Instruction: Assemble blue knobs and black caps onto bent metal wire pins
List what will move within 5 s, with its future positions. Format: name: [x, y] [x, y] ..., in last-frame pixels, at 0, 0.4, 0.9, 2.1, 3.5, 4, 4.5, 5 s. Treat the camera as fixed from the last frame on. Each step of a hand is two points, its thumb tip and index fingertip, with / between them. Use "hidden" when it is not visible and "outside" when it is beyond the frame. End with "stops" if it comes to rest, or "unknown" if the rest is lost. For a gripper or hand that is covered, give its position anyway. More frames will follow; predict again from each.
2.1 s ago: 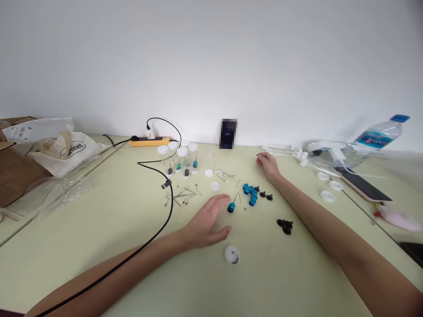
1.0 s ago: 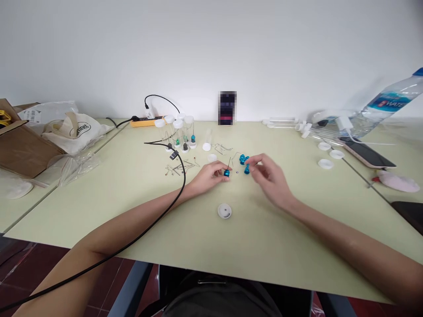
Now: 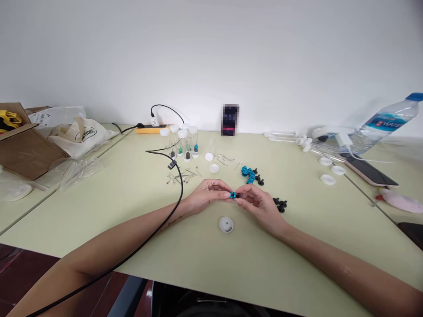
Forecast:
left hand: [231, 196]/[232, 192] [229, 194]/[231, 193] [229, 192]/[230, 192] [228, 190]/[229, 189] stops
right hand: [237, 199]/[238, 195] [237, 199]/[238, 197] [240, 193]/[237, 198] [247, 188]/[236, 192] stops

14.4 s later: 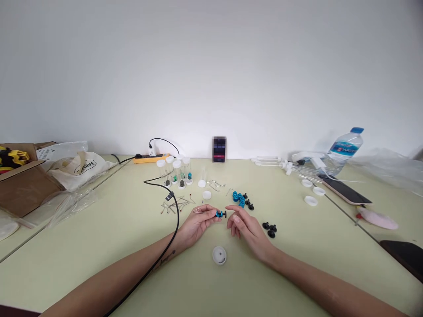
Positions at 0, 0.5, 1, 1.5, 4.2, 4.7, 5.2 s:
right hand: [234, 216]/[224, 211] [232, 216]/[224, 211] [232, 210]/[224, 208] [229, 214]/[227, 222] unknown

